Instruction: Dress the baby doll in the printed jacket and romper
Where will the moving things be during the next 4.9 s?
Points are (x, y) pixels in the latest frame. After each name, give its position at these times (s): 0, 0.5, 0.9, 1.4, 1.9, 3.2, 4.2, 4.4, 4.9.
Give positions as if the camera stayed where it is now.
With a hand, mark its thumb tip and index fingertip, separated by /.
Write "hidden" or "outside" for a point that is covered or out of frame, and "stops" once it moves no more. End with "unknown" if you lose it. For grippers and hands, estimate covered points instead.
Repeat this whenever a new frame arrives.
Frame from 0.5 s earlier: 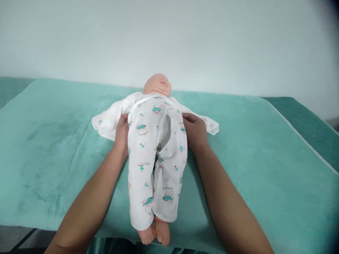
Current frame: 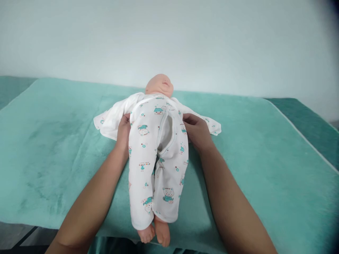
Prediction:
baby doll: (158, 131) (158, 131) (158, 130) (158, 131) (158, 131) (157, 128) (158, 125) (157, 124) (154, 136)
white printed romper pants: (158, 152) (158, 151) (157, 150) (158, 151) (158, 151) (155, 149) (154, 145) (155, 142) (152, 152)
left hand: (139, 121)/(136, 116) (141, 118)/(136, 116) (142, 117)/(135, 116) (138, 118)/(133, 116) (135, 118)/(132, 116) (145, 137)/(146, 129) unknown

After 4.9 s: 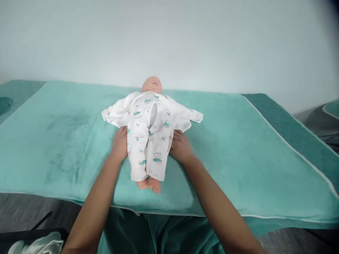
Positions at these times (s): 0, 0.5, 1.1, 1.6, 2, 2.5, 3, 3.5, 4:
baby doll: (150, 119) (147, 127) stops
left hand: (137, 137)/(138, 135) (125, 154)/(128, 152) (143, 183)/(141, 171) (138, 185)/(138, 174) (137, 186)/(136, 179) (133, 184)/(132, 179) (133, 183)/(132, 176) stops
right hand: (165, 140)/(163, 145) (172, 157)/(165, 151) (147, 181)/(140, 175) (142, 179)/(138, 178) (144, 187)/(145, 189) (160, 185)/(157, 176) (166, 197)/(164, 199) (148, 191)/(152, 180) (154, 189)/(148, 185)

